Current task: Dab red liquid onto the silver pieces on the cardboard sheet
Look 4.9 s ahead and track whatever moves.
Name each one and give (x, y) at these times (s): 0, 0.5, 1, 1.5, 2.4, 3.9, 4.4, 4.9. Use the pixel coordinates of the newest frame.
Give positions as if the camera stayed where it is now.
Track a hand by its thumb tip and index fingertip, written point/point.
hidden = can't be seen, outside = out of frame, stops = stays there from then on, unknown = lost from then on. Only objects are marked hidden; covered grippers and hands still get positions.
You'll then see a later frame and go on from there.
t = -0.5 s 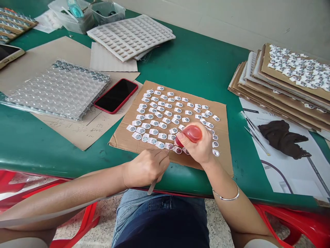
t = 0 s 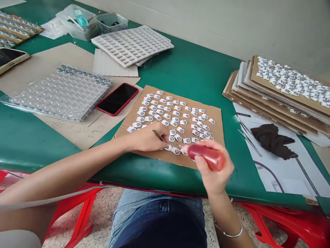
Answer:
red liquid squeeze bottle: (205, 156) (192, 163) (190, 162) (189, 164) (190, 165) (191, 161) (189, 161) (188, 161)
metal tweezers: (160, 137) (155, 137) (156, 137) (155, 137) (155, 136) (154, 133) stops
right hand: (194, 155)/(206, 141) (181, 163)/(190, 154) (179, 162)/(189, 153) (179, 163)/(187, 155) (179, 165)/(187, 155) (182, 161)/(189, 153) (179, 162)/(187, 152) (178, 163)/(186, 153)

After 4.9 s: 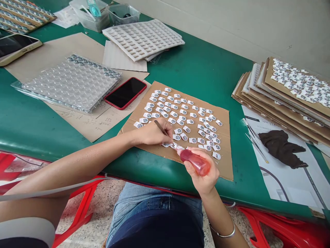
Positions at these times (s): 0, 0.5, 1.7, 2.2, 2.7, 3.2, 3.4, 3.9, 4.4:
red liquid squeeze bottle: (195, 161) (209, 160) (219, 119) (194, 124) (192, 124) (193, 124) (193, 123) (195, 123) (196, 125)
metal tweezers: (162, 130) (162, 129) (164, 133) (165, 159) (166, 162) (166, 162) (166, 162) (164, 158) (164, 150)
left hand: (173, 143)/(172, 144) (173, 142)/(172, 143) (174, 136)/(174, 140) (171, 147)/(169, 151) (173, 149)/(171, 152) (172, 149)/(171, 152) (172, 148)/(171, 152) (170, 147)/(170, 151) (174, 142)/(172, 148)
right hand: (184, 162)/(193, 152) (205, 158)/(209, 151) (216, 112)/(213, 113) (183, 122)/(187, 124) (182, 122)/(186, 124) (183, 121)/(187, 124) (183, 121)/(187, 125) (185, 120)/(189, 122) (185, 123)/(191, 125)

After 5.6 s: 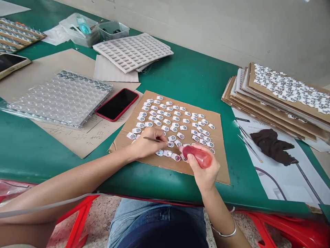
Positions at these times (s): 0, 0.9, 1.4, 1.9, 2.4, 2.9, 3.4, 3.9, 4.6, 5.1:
red liquid squeeze bottle: (196, 156) (191, 157) (190, 160) (192, 150) (193, 144) (194, 144) (194, 145) stops
right hand: (188, 155)/(194, 147) (182, 157)/(188, 147) (181, 161)/(188, 150) (183, 149)/(187, 144) (185, 143)/(188, 140) (188, 142)/(189, 140) (187, 143)/(188, 140) (187, 143)/(189, 141) (186, 144)/(187, 141) (185, 145)/(187, 141)

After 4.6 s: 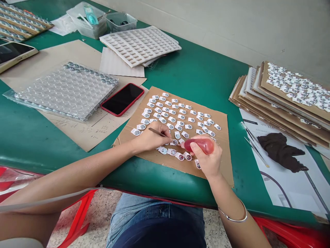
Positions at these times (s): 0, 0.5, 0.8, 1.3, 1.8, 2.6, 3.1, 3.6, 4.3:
red liquid squeeze bottle: (199, 146) (198, 147) (197, 147) (197, 147) (237, 132) (217, 121) (216, 121) (200, 125) (195, 126)
metal tweezers: (158, 133) (159, 133) (159, 134) (159, 132) (153, 128) (164, 133) (164, 134) (163, 138) (163, 144)
left hand: (172, 141)/(170, 143) (172, 141)/(170, 143) (172, 141)/(170, 143) (172, 140)/(170, 143) (175, 134)/(171, 135) (175, 135)/(176, 137) (174, 136)/(175, 138) unknown
right hand: (191, 143)/(193, 141) (191, 145)/(193, 140) (189, 145)/(192, 140) (190, 145)/(192, 141) (252, 124)/(232, 123) (216, 112)/(213, 115) (215, 113)/(212, 115) (191, 122)/(196, 122) (186, 123)/(191, 124)

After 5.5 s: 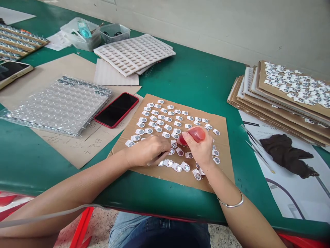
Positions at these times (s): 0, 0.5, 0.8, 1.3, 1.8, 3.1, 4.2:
red liquid squeeze bottle: (192, 136) (192, 136) (193, 136) (193, 136) (193, 138) (209, 149) (198, 155)
metal tweezers: (158, 157) (157, 157) (157, 156) (158, 153) (158, 153) (163, 137) (159, 140)
left hand: (168, 151)/(170, 156) (168, 151)/(169, 157) (168, 151)/(169, 157) (168, 151)/(169, 156) (168, 151)/(169, 156) (170, 147)/(170, 148) (168, 147)/(169, 149)
right hand: (183, 133)/(188, 134) (184, 132)/(189, 133) (184, 132)/(190, 134) (184, 133)/(191, 134) (183, 134)/(189, 135) (197, 146)/(201, 140) (190, 155)/(195, 146)

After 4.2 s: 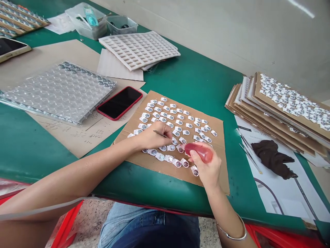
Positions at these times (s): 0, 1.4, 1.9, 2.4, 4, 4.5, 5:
red liquid squeeze bottle: (198, 152) (196, 152) (196, 152) (195, 153) (247, 132) (238, 132) hidden
metal tweezers: (162, 135) (162, 134) (162, 134) (162, 134) hidden (129, 99) (134, 101)
cardboard sheet with rows of silver pieces: (173, 140) (173, 140) (173, 140) (173, 140) (171, 134) (178, 141) (182, 140)
right hand: (191, 152)/(195, 144) (190, 153)/(193, 145) (190, 153)/(193, 145) (189, 153)/(192, 145) (265, 129)/(246, 129) (252, 127)/(240, 130) unknown

